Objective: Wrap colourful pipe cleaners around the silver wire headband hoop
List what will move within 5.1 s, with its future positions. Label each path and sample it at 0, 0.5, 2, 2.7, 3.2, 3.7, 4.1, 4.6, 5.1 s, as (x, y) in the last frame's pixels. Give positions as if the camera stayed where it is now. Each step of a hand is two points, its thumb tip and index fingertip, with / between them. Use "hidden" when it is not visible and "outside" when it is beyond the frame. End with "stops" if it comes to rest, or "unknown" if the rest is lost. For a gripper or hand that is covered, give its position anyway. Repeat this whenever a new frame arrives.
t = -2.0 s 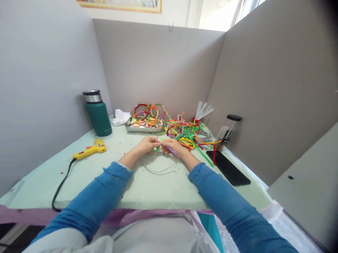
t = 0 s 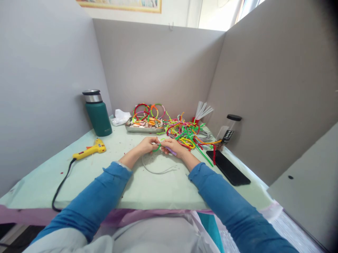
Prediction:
silver wire headband hoop with purple wrapping: (152, 172) (152, 171) (152, 170) (152, 166) (153, 164) (150, 164) (151, 163) (157, 146) (157, 145)
green pipe cleaner: (156, 149) (158, 150) (152, 132) (149, 130) (151, 131) (151, 135) (151, 135) (157, 132) (157, 132)
left hand: (161, 148)/(160, 146) (160, 147)/(160, 146) (164, 144)/(159, 147) (162, 141)/(158, 144) (163, 142)/(157, 146) (160, 144)/(156, 146) (161, 143)/(158, 147) (158, 137)/(159, 139) (164, 142)/(163, 140)
right hand: (160, 144)/(162, 148) (161, 144)/(162, 147) (161, 142)/(161, 147) (161, 141)/(161, 147) (160, 140)/(162, 149) (158, 144)/(162, 151) (160, 142)/(163, 151) (164, 137)/(164, 147) (164, 137)/(164, 147)

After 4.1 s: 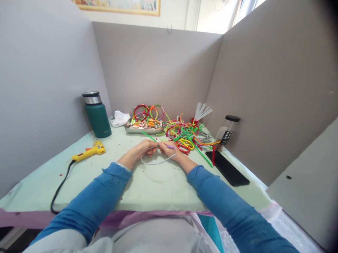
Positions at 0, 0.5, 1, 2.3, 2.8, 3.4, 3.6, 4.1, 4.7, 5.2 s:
silver wire headband hoop with purple wrapping: (150, 164) (156, 147) (157, 146) (157, 142) (156, 140) (155, 139) (154, 139) (154, 139) (154, 137) (157, 137)
green pipe cleaner: (151, 136) (156, 133) (157, 134) (161, 142) (158, 147) (151, 152) (151, 153) (151, 153) (145, 155) (149, 156)
left hand: (160, 144)/(157, 148) (157, 138)/(158, 140) (163, 143)/(162, 141) (162, 143)/(162, 143) (161, 143)/(160, 145) (162, 144)/(158, 148) (161, 144)/(157, 148) (161, 144)/(157, 148) (161, 144)/(157, 147) (161, 146)/(160, 146)
right hand: (159, 143)/(162, 152) (163, 138)/(164, 148) (163, 138)/(163, 148) (163, 140)/(163, 148) (162, 139)/(162, 149) (160, 141)/(161, 150) (160, 142)/(161, 150) (160, 141)/(162, 150) stops

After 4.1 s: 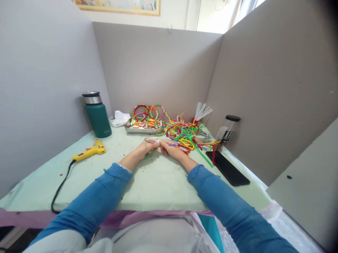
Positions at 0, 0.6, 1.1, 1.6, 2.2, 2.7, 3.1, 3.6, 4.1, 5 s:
silver wire headband hoop with purple wrapping: (154, 138) (154, 137) (157, 137) (158, 132) (157, 133) (156, 131) stops
green pipe cleaner: (151, 153) (145, 155) (150, 155) (151, 154) (156, 137) (155, 134) (155, 135) (155, 134) (151, 134) (151, 133)

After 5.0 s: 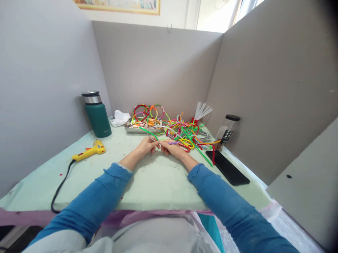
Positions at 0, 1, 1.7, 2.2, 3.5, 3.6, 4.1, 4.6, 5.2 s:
silver wire headband hoop with purple wrapping: (156, 128) (157, 126) (155, 128) (154, 130) (153, 139) stops
green pipe cleaner: (151, 133) (152, 132) (151, 133) (151, 134) (155, 135) (159, 133) (159, 127) stops

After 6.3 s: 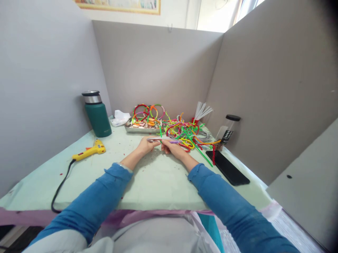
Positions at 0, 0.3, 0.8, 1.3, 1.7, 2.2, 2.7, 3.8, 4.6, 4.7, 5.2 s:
silver wire headband hoop with purple wrapping: (156, 139) (156, 140) (157, 141) (157, 141) (155, 139) (154, 136) (155, 137) (158, 134) (158, 130) stops
green pipe cleaner: (161, 132) (158, 134) (161, 142) (161, 142) (151, 152) (148, 157) (149, 157) (154, 153) (159, 136) (159, 134) (156, 134)

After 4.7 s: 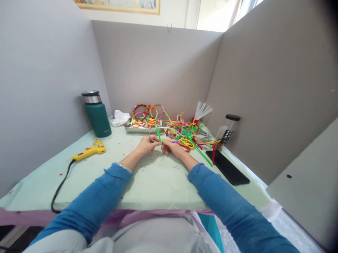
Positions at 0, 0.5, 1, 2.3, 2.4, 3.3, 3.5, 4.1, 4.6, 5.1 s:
silver wire headband hoop with purple wrapping: (158, 129) (156, 128) (157, 135) (153, 138) (153, 137) (153, 139) (154, 139) (157, 134) stops
green pipe cleaner: (158, 134) (156, 134) (157, 140) (159, 131) (159, 130) (161, 133) (162, 131) (163, 131) (161, 141) (161, 140)

